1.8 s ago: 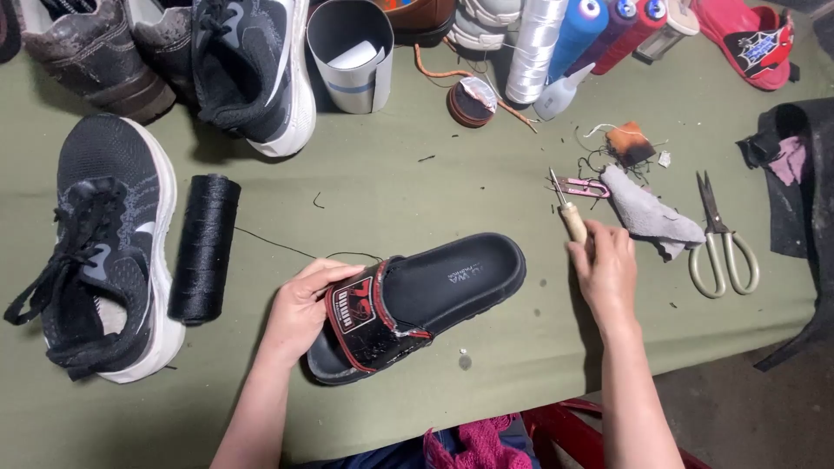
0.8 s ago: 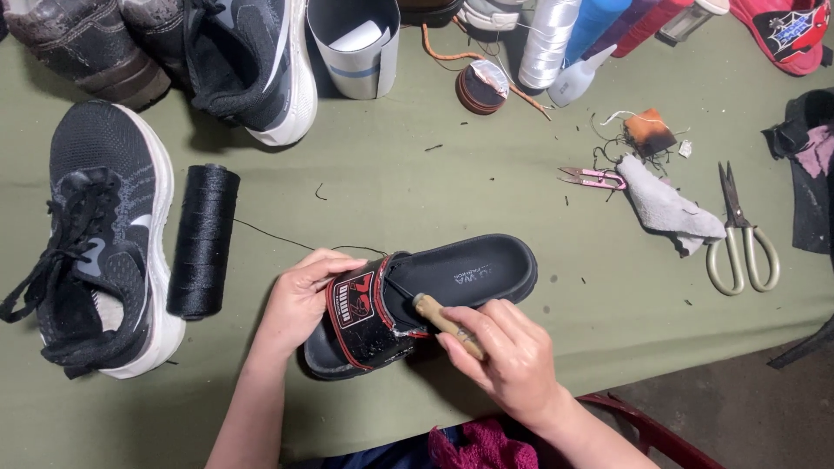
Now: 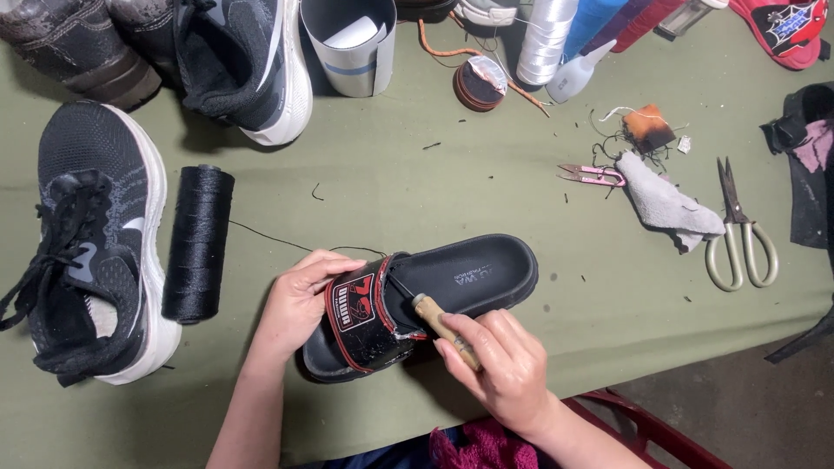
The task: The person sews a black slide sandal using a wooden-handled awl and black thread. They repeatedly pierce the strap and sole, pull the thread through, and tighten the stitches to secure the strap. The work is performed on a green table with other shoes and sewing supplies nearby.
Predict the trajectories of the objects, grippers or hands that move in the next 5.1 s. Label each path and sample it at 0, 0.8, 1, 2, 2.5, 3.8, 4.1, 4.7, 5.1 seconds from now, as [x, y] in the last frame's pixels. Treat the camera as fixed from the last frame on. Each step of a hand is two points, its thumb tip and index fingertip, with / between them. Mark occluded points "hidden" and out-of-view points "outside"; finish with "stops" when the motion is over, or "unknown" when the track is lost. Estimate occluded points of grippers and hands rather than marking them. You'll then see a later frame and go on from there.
black slide sandal with red-trimmed strap: [418, 305] [418, 307] [423, 309] [428, 307] [419, 304] [427, 306] [426, 306] [426, 304] [430, 290]
wooden-handled awl: [437, 319] [450, 330] [463, 335] [469, 329] [456, 322] [462, 318] [462, 319] [457, 314] [460, 300]
strand of black thread: [308, 249] [308, 249] [308, 249] [308, 249] [286, 290] [259, 284] [261, 290] [263, 294] [256, 293]
left hand: [348, 284]/[363, 268] [363, 321]/[367, 304] [362, 326]/[377, 317] [359, 324]/[386, 312] [353, 316]/[375, 303] [376, 276]/[384, 285] [373, 281]/[376, 278] [363, 272]/[368, 281] [372, 256]/[374, 261]
right hand: [442, 337]/[449, 317] [472, 349]/[459, 318] [481, 352]/[465, 322] [474, 335]/[454, 314] [465, 328]/[448, 296] [470, 331]/[460, 300] [472, 332]/[460, 298] [455, 316]/[450, 292] [437, 310]/[443, 308]

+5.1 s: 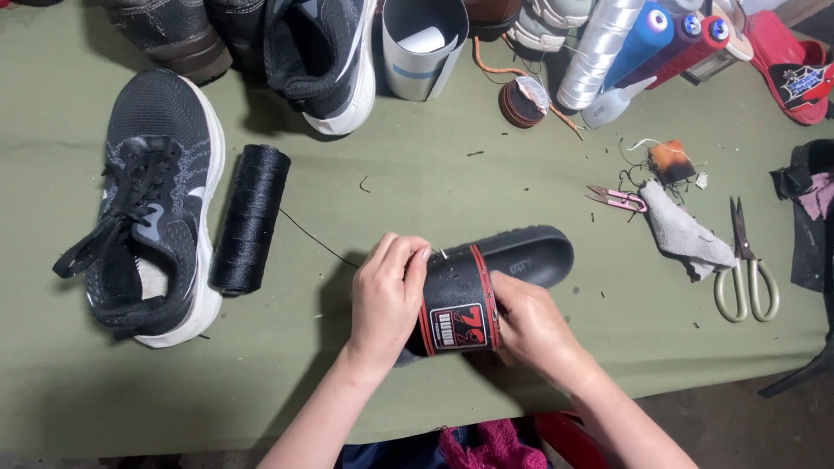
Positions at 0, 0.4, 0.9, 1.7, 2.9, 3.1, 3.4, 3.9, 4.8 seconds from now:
black slide sandal with red-trimmed strap: [472, 287] [464, 268] [463, 266] [456, 248] [452, 283] [456, 286] [457, 287] [461, 288] [461, 301]
wooden-handled awl: [495, 300] hidden hidden hidden [474, 254] [474, 263] [475, 267] [476, 294] [495, 264]
strand of black thread: [349, 262] [347, 244] [351, 235] [347, 218] [424, 212] [426, 213] [434, 217] [435, 226] [438, 227]
left hand: [424, 248]/[425, 253] [428, 233]/[434, 233] [432, 244]/[438, 242] [423, 231]/[426, 235] [407, 242]/[425, 238] [399, 247]/[423, 239] [401, 247]/[424, 242] [406, 270]/[429, 256] [413, 264]/[418, 255]
right hand: [473, 308]/[478, 306] [465, 287]/[463, 278] [461, 290]/[462, 288] [459, 285]/[455, 286] [481, 259]/[481, 261] [504, 281]/[492, 284] [522, 293]/[497, 290] [478, 310]/[468, 293] [506, 280]/[475, 258]

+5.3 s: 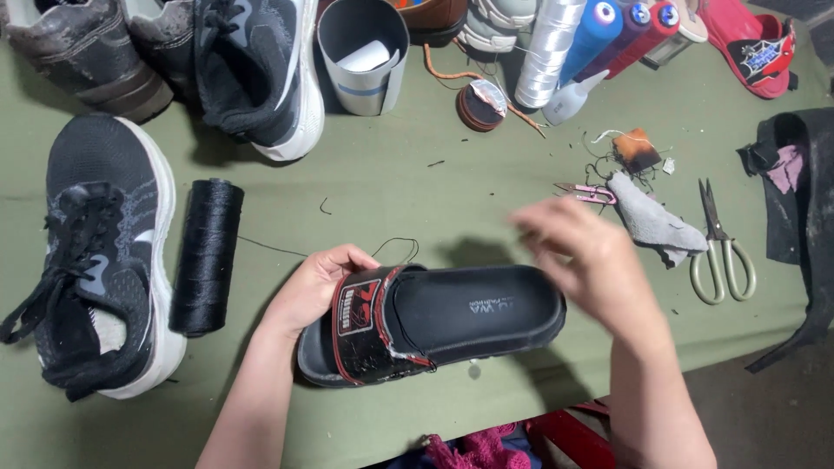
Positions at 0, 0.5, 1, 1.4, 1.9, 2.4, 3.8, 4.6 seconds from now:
black slide sandal with red-trimmed strap: [430, 320] [423, 299] [414, 289] [417, 287] [417, 286] [419, 287] [426, 291] [427, 268]
wooden-handled awl: [486, 262] [521, 238] stops
strand of black thread: [399, 249] [399, 249] [387, 229] [388, 230] [389, 229] [386, 229] [389, 234] [380, 225]
left hand: [376, 284]/[378, 273] [366, 270]/[368, 254] [370, 263]/[369, 246] [375, 263]/[372, 247] [378, 263]/[373, 248] [378, 267]/[376, 258] [383, 273]/[380, 266] [350, 263]/[375, 259]
right hand: [534, 243]/[512, 220] [503, 261]/[507, 252] [411, 284]/[425, 281] [409, 260]/[423, 276] [412, 255]/[421, 273] [413, 254]/[424, 270] [409, 263]/[418, 265] [420, 257]/[415, 272]

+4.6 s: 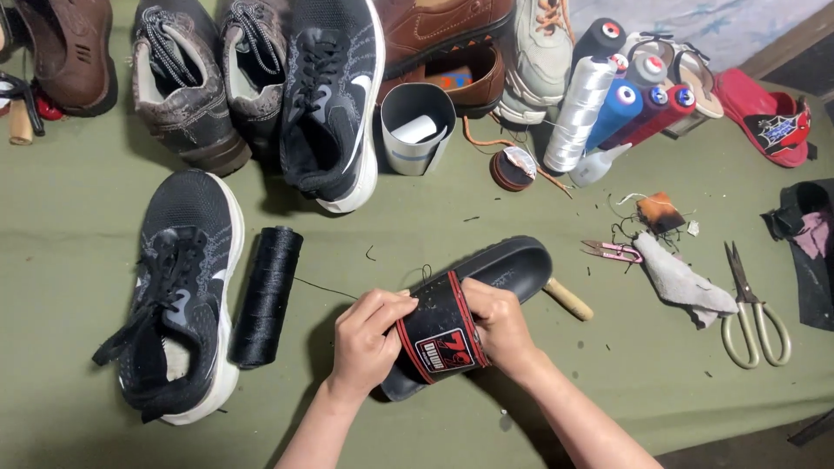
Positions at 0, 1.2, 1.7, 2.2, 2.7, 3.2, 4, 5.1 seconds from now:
black slide sandal with red-trimmed strap: [460, 315] [457, 325] [449, 328] [449, 335] [443, 326] [452, 345] [456, 352] [436, 347]
strand of black thread: [420, 274] [425, 276] [418, 276] [420, 275] [413, 277] [413, 284] [317, 290] [308, 287]
left hand: [389, 307]/[413, 305] [404, 304]/[402, 296] [408, 303]/[404, 293] [411, 304]/[407, 294] [404, 299]/[398, 289] [412, 310]/[410, 299] [403, 314]/[400, 301] [381, 305]/[381, 297]
right hand: [453, 305]/[448, 318] [439, 299]/[454, 317] [446, 299]/[455, 313] [451, 306]/[452, 315] [429, 308]/[442, 317] [439, 325]/[453, 327] [444, 339]/[458, 336] [426, 335]/[431, 325]

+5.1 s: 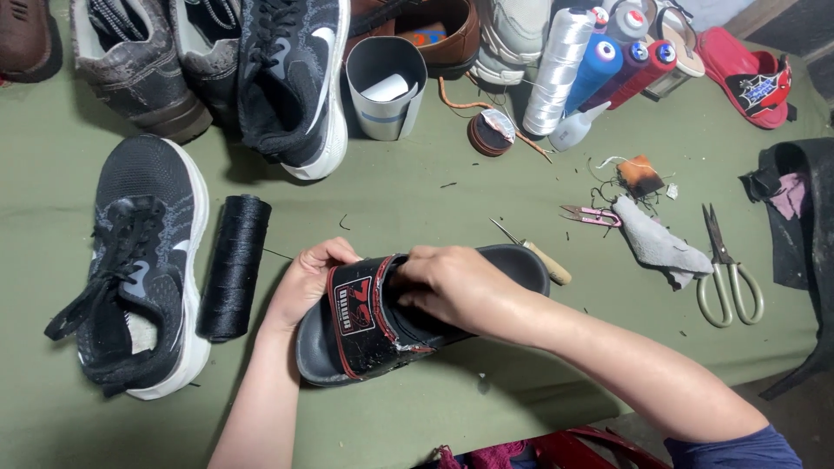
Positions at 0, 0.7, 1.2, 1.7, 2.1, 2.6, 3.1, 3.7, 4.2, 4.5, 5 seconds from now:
black slide sandal with red-trimmed strap: [417, 313] [420, 309] [413, 289] [415, 301] [414, 310] [409, 309] [408, 304] stops
strand of black thread: [281, 255] [281, 256] [278, 253] [278, 255] [392, 300] [387, 302] [377, 306] [271, 253] stops
left hand: [360, 273]/[360, 265] [366, 276]/[366, 265] [364, 266]/[360, 254] [364, 271]/[362, 259] [358, 274]/[356, 263] [354, 276]/[353, 264] [343, 277]/[341, 266] [346, 272]/[344, 261] [350, 274]/[348, 262] stops
right hand: [405, 299]/[410, 290] [413, 294]/[408, 303] [419, 283]/[428, 294] [411, 274]/[417, 276] [431, 253]/[428, 255] [418, 269]/[408, 266] [412, 276]/[400, 273] [387, 309]/[398, 308] [397, 284]/[390, 274] [401, 286]/[384, 283] [402, 298]/[411, 298]

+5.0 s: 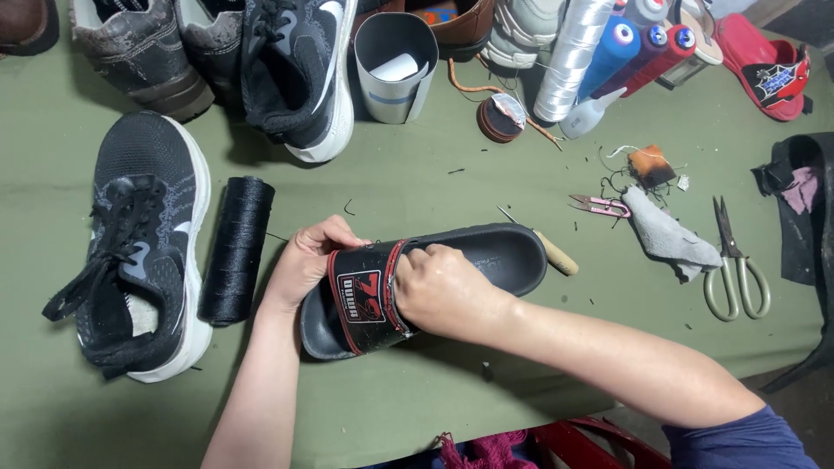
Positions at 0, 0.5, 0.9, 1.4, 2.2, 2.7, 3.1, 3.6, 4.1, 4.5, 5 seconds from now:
black slide sandal with red-trimmed strap: [420, 288] [418, 288] [420, 288] [421, 291] [422, 274] [420, 279] [420, 277] [420, 277] [401, 262] [408, 268] [405, 280]
strand of black thread: [279, 237] [401, 297] [279, 236] [280, 238] [304, 243] [311, 250] [358, 260] [382, 256] [362, 269] [315, 264] [320, 268]
left hand: [362, 260]/[361, 246] [359, 259]/[357, 246] [361, 257]/[358, 246] [365, 260]/[365, 247] [395, 271]/[390, 233] [371, 305]/[375, 265] [342, 268]/[350, 269] [341, 234]/[351, 241] [325, 234]/[335, 244] [224, 236]/[238, 245] [261, 242]/[267, 243]
right hand: [411, 285]/[419, 285] [422, 256]/[414, 251] [403, 277]/[405, 283] [403, 301]/[403, 287] [520, 211]/[493, 225] [439, 268]/[449, 262] [450, 275]/[458, 259] [446, 268]/[457, 278] [461, 240]/[453, 252] [459, 222]/[457, 230] [415, 265]/[415, 268]

